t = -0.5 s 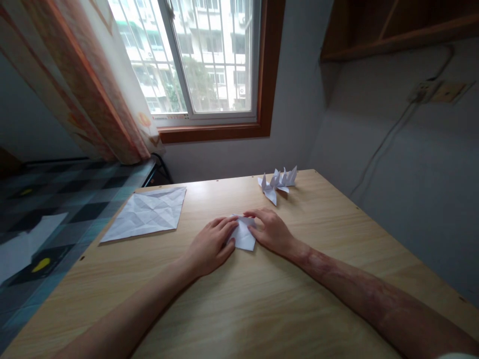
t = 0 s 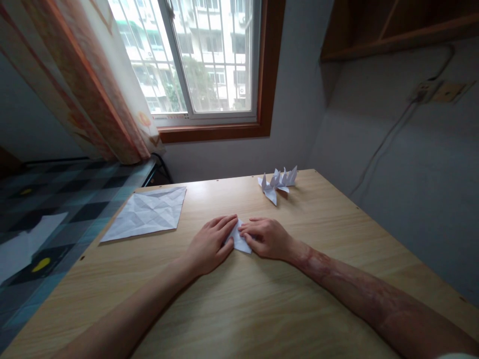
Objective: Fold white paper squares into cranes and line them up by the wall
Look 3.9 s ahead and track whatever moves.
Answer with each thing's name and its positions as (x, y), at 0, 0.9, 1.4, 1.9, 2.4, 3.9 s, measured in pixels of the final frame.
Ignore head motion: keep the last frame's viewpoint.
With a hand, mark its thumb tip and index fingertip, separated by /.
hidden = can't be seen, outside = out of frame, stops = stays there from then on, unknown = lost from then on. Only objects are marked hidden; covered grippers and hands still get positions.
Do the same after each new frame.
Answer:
partly folded white paper: (240, 236) (234, 227) (236, 228) (238, 229) stops
left hand: (232, 239)/(241, 222) (231, 232)/(224, 223) (231, 232)/(233, 223) (232, 232)/(240, 220) stops
right hand: (245, 239)/(236, 241) (245, 236)/(240, 242) (245, 238)/(238, 240) (250, 234)/(241, 238) (251, 232)/(248, 236) (253, 228)/(259, 238)

